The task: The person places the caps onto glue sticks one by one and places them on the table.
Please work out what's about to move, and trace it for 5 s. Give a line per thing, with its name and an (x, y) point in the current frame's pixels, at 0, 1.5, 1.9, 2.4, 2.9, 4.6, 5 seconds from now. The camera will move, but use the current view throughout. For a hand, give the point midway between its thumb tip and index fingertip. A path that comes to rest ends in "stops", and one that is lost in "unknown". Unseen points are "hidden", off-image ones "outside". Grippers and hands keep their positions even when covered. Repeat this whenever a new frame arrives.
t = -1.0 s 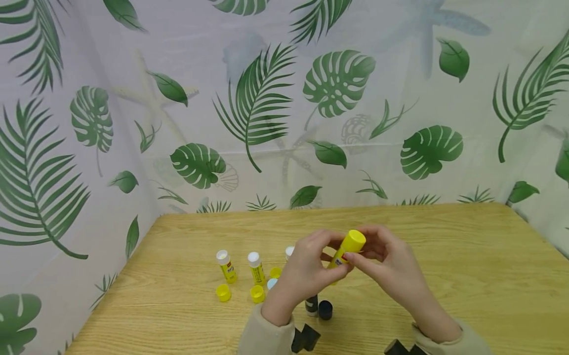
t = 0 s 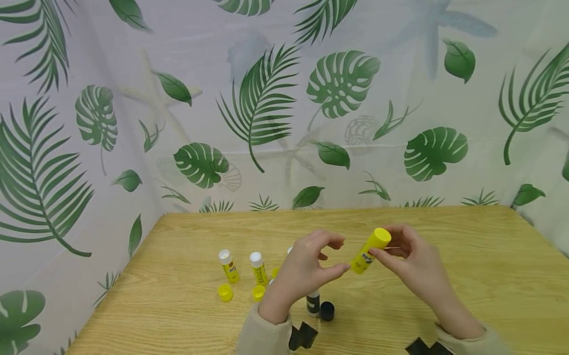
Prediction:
yellow glue stick: (366, 256) (394, 261) stops
yellow glue stick cap: (380, 238) (399, 244) stops
right hand: (376, 237) (397, 240) stops

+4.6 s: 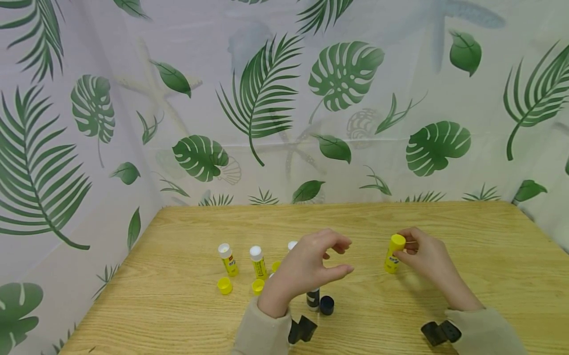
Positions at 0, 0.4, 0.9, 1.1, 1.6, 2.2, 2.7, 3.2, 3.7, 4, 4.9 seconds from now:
black glue stick: (313, 298) (313, 298) (313, 298) (313, 298) (313, 298) (313, 298) (313, 298) (314, 291) (313, 293) (311, 291) (308, 269)
right hand: (395, 238) (396, 237) (398, 233) (395, 231) (380, 235) (362, 232) (349, 240) (337, 266) (332, 287) (332, 293) (331, 302)

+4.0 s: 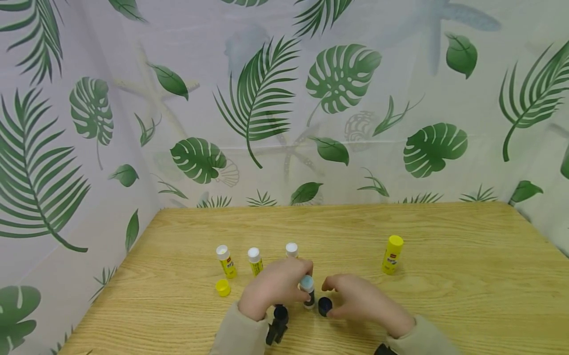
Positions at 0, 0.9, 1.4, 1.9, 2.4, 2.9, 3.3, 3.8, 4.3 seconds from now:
black glue stick: (308, 292) (304, 270) (305, 251) (303, 244) (308, 249) (312, 254) (314, 257) stops
dark blue glue stick cap: (325, 307) (325, 311) (325, 307) (331, 278) (341, 259) (341, 256) (341, 255) (337, 255) (335, 257)
left hand: (316, 281) (317, 259) (319, 242) (318, 236) (321, 243) (327, 247) (329, 251) (331, 253) (332, 255)
right hand: (330, 294) (329, 304) (330, 298) (335, 272) (340, 256) (342, 252) stops

